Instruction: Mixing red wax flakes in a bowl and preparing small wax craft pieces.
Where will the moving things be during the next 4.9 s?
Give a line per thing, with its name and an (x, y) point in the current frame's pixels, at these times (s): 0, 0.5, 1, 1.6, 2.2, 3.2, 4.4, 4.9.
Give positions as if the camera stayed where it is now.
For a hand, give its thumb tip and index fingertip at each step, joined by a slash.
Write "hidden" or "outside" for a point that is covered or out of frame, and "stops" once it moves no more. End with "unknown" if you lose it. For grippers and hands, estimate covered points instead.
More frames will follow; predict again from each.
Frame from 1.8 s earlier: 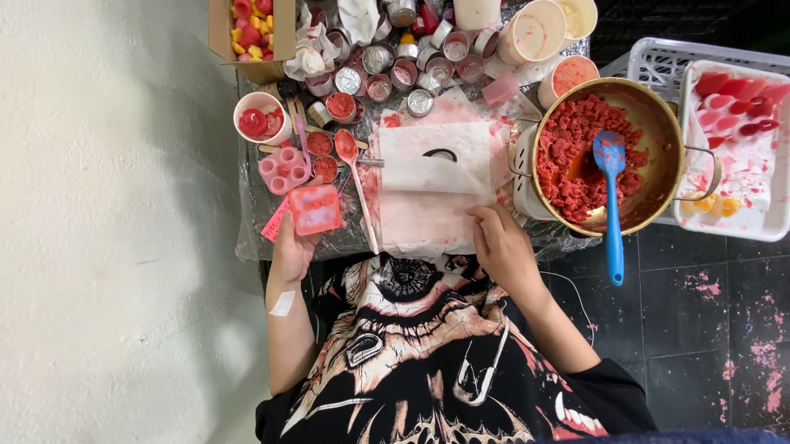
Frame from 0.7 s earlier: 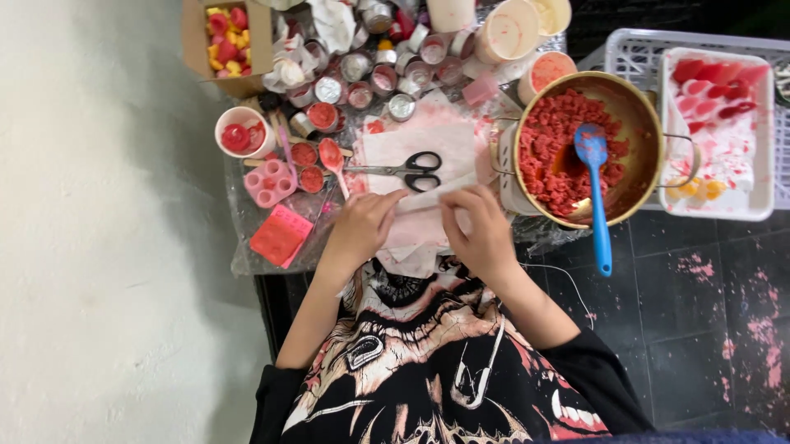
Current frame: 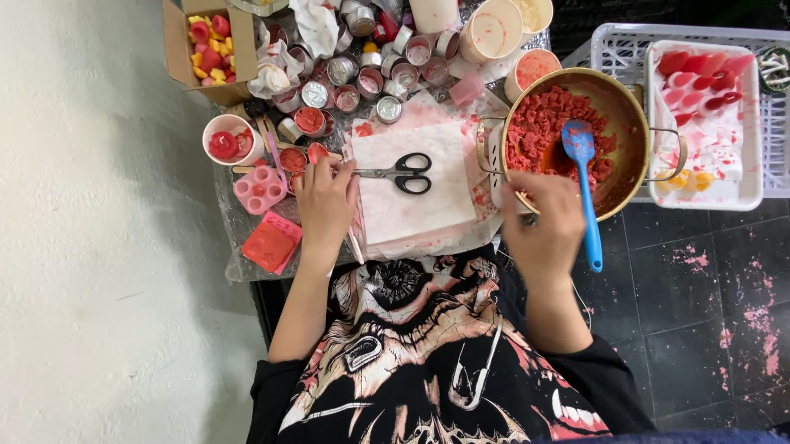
black-handled scissors: (391, 173) (390, 174) (393, 180) (352, 145) stops
small yellow wax piece: (678, 179) (678, 179) (678, 179) (678, 179) (678, 179) (678, 179) (662, 155) (698, 152)
small yellow wax piece: (702, 181) (702, 181) (702, 181) (702, 181) (702, 181) (702, 181) (717, 144) (720, 160)
left hand: (356, 178)/(351, 162) (356, 179)/(353, 174) (332, 209)/(321, 212) (315, 210)/(307, 211) (315, 215)/(303, 213) (451, 159)/(450, 137) (638, 144)/(639, 145) (646, 185)/(670, 154)
right hand: (508, 184)/(517, 174) (397, 195)/(390, 176) (403, 198)/(402, 187) (410, 200)/(401, 189) (405, 197)/(403, 188) (524, 253)/(534, 212) (702, 150)/(745, 118) (672, 172)/(728, 135)

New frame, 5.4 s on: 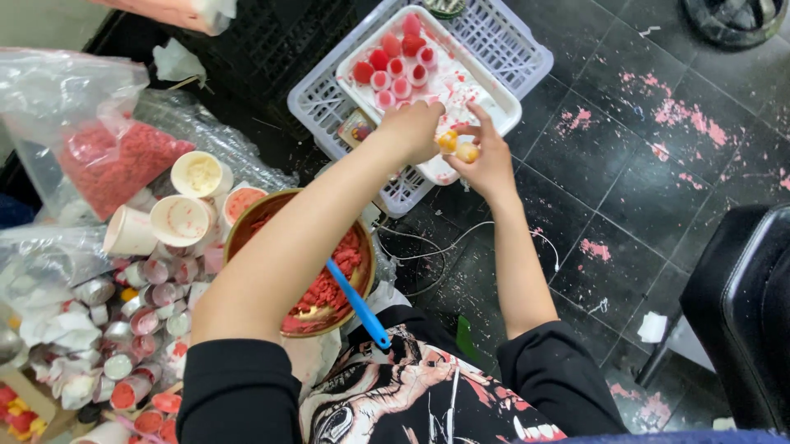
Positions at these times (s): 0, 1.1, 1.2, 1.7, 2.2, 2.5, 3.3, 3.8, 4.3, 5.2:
small yellow wax piece: (447, 143) outside outside outside outside stops
small yellow wax piece: (467, 152) outside outside outside (238, 436) outside (244, 428) outside (225, 414) (225, 414)
left hand: (434, 149)/(436, 113) outside outside outside outside outside outside outside outside outside
right hand: (445, 158)/(467, 103) outside outside outside outside outside outside outside outside outside

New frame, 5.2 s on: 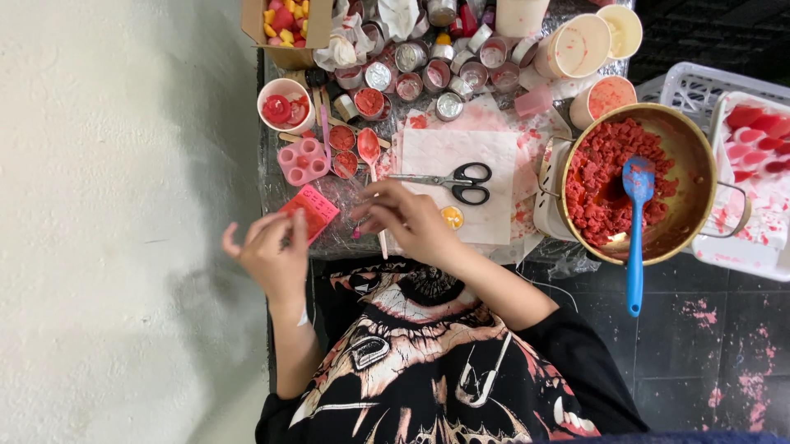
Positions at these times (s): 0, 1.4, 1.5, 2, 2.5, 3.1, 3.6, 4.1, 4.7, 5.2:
small yellow wax piece: (424, 205) (424, 205) (420, 206) (415, 200) (405, 194) stops
thin metal craft tool: (367, 206) (450, 211) (447, 210) (435, 214) (443, 210) (452, 209) (457, 207) (467, 210) (472, 206) (458, 170)
crumpled white tissue: (397, 16) (397, 16) (397, 16) (397, 16) (397, 16) (397, 16) (397, 16) outside (402, 6) (424, 191)
left hand: (298, 212)/(294, 229) (398, 226)/(397, 195) (407, 231)/(408, 192) (420, 221)/(396, 186) (402, 212)/(393, 180) (409, 223)/(407, 219) (386, 101)/(379, 90) (406, 25)/(392, 15) (362, 53)/(346, 36) (380, 197)/(398, 184)
right hand: (376, 209)/(365, 194) (447, 231)/(455, 224) (445, 229)/(454, 223) (444, 227)/(443, 216) (454, 224)/(438, 223) (460, 217)/(437, 204) (459, 209)/(441, 196) (468, 207)/(448, 192) (472, 198)/(461, 196) (449, 181)/(443, 181)

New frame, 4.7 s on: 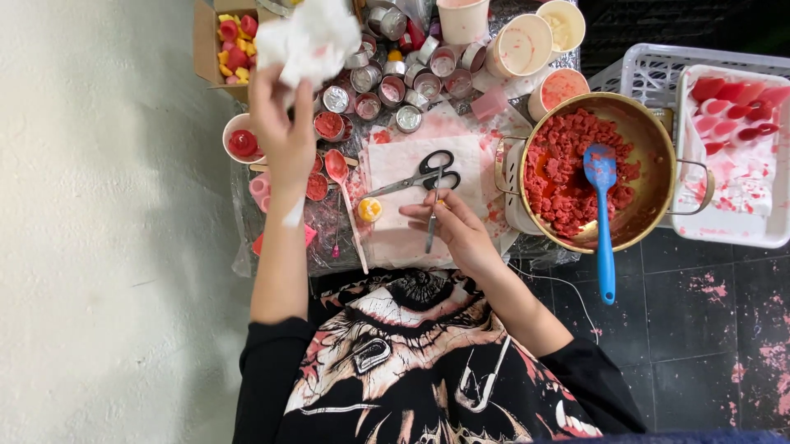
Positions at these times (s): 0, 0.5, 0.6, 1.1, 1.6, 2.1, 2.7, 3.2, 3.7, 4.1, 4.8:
thin metal craft tool: (433, 213) (407, 182) (404, 187) (405, 190) (396, 201) (428, 201) (424, 196) (419, 198) (410, 199) (409, 200) (291, 235)
crumpled white tissue: (311, 41) (376, 207) (375, 213) (400, 235) (391, 224) (411, 209) (406, 203) (402, 194) (392, 194) (404, 195) (415, 184)
left hand: (307, 83)/(291, 70) (351, 215)/(368, 200) (365, 218)/(372, 202) (390, 230)/(389, 229) (376, 228)/(370, 219) (392, 239)/(389, 214) (344, 225)/(343, 213) (372, 224)/(366, 213) (383, 226)/(383, 211) (382, 220)/(372, 207) (301, 237)/(296, 227)
right hand: (440, 205)/(428, 204) (409, 192)/(402, 192) (402, 201)/(399, 201) (398, 210)/(404, 207) (406, 232)/(390, 216) (424, 209)/(415, 217) (429, 198)/(420, 210) (424, 203)/(411, 198) (415, 205)/(409, 195) (412, 207)/(409, 193) (422, 183)/(425, 166)

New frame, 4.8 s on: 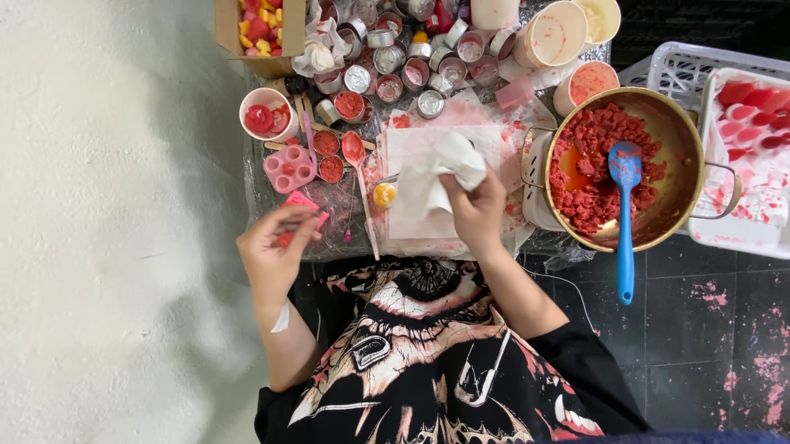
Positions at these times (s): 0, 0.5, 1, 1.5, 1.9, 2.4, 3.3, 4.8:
small yellow wax piece: (385, 194) (385, 194) (385, 194) (385, 194) (385, 194) (385, 191) (407, 199) (413, 202)
thin metal craft tool: (309, 218) (284, 179) (313, 170) (350, 172) (359, 169) (369, 202) (404, 176) (429, 208)
crumpled white tissue: (439, 175) (391, 80) outside (361, 12) stops
left hand: (319, 221)/(315, 211) (286, 203)/(281, 190) (310, 204)/(306, 190) (344, 200)/(350, 190) (359, 193)/(361, 183) (390, 212)/(372, 178) (418, 217)/(407, 187) (408, 207)/(408, 196)
right hand: (446, 174)/(450, 157) (402, 87)/(416, 65) (360, 23)/outside (410, 182)/(411, 168) (431, 212)/(430, 198) (415, 223)/(414, 216) (435, 213)/(438, 204) (433, 215)/(428, 202)

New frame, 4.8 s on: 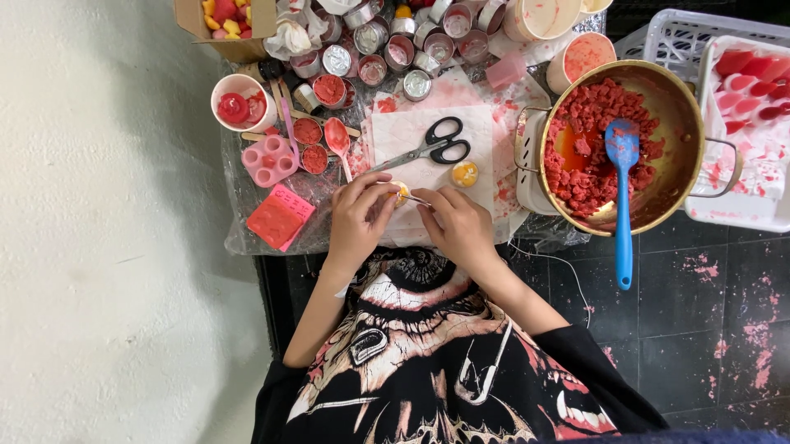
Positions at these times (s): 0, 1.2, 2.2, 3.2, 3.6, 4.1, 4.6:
right hand: (421, 206)/(416, 193) (410, 202)/(404, 194) (403, 200)/(407, 191) (403, 199)/(407, 187) (403, 200)/(407, 191) (404, 207)/(405, 194) (403, 200)/(406, 192)

